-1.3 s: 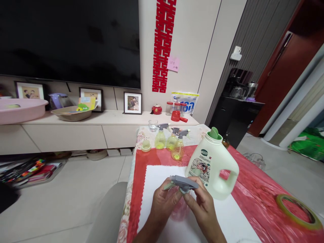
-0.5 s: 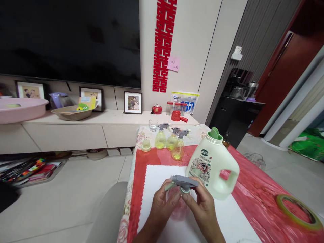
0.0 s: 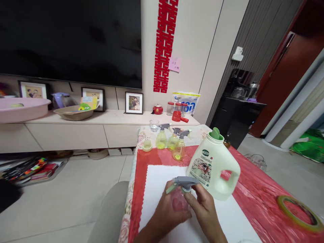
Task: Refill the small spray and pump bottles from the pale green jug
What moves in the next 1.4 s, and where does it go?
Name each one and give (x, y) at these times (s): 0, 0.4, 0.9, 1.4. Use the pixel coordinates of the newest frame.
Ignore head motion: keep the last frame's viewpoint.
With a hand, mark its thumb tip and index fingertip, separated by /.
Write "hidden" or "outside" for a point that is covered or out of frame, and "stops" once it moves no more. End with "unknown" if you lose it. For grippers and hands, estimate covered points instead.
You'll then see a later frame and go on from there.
pink spray bottle with grey trigger: (181, 198) (182, 198) (182, 194) (185, 193)
right hand: (186, 192)/(182, 182) (177, 206)/(177, 183) (179, 201)/(180, 185) (182, 196)/(186, 185)

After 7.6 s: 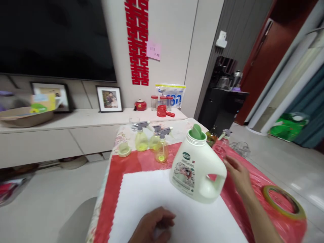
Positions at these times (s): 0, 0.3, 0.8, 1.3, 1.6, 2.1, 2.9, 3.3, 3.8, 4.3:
clear yellow bottle: (161, 152) (161, 152) (161, 152) (161, 152) (161, 152) (163, 151) (147, 198) (149, 222) (162, 232) outside
grey spray head with dip tube: (164, 132) (164, 132) (164, 132) (164, 132) (164, 132) (168, 134) (149, 159) (149, 178) (145, 180) (131, 203)
left hand: (165, 241)/(174, 221) (164, 237)/(174, 220) (160, 220)/(168, 207) (164, 156)/(156, 142) (169, 154)/(157, 141) (166, 154)/(160, 145) (155, 195)/(149, 175) (158, 224)/(151, 191) (168, 230)/(161, 198) (145, 214)/(152, 192)
right hand: (223, 158)/(224, 156) (228, 176)/(222, 169) (218, 184)/(216, 171) (217, 184)/(215, 172) (217, 185)/(214, 173) (217, 184)/(214, 173) (220, 185)/(217, 173) (205, 208)/(208, 197) outside/(169, 192) outside/(163, 203)

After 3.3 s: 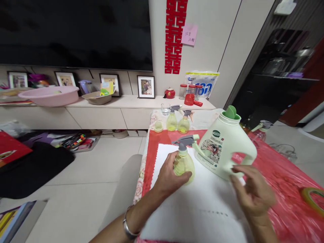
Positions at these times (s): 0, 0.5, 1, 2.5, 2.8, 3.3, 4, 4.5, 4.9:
clear yellow bottle: (184, 167) (194, 173) (195, 180) (199, 179) (201, 179) (210, 175) (210, 174) stops
grey spray head with dip tube: (185, 141) (183, 140) (180, 144) (154, 136) (151, 135) (162, 136) (169, 139) (167, 140) (166, 143)
left hand: (188, 174)/(182, 154) (197, 176)/(190, 160) (185, 157)/(187, 149) (156, 138)/(157, 134) (151, 136)/(153, 133) (166, 135)/(164, 140) (171, 140)/(170, 142) (171, 141)/(168, 142) (168, 144)/(161, 140)
right hand: (228, 174)/(232, 167) (193, 195)/(197, 159) (204, 203)/(192, 163) (205, 200)/(199, 162) (208, 199)/(201, 162) (220, 195)/(210, 159) (220, 194)/(210, 160) (217, 194)/(209, 160) (216, 192)/(209, 159)

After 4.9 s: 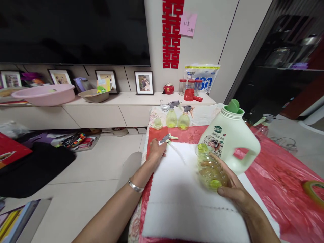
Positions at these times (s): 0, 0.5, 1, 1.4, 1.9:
clear yellow bottle: (211, 169) (205, 170) (196, 166) (198, 168) (203, 170)
left hand: (168, 141)/(161, 137) (219, 184)/(198, 150) (206, 177)/(189, 152) (208, 182)/(193, 153) (210, 187)/(199, 155)
right hand: (219, 189)/(211, 155) (213, 193)/(204, 155) (227, 191)/(215, 163) (279, 172)/(274, 165) (240, 158)/(247, 149)

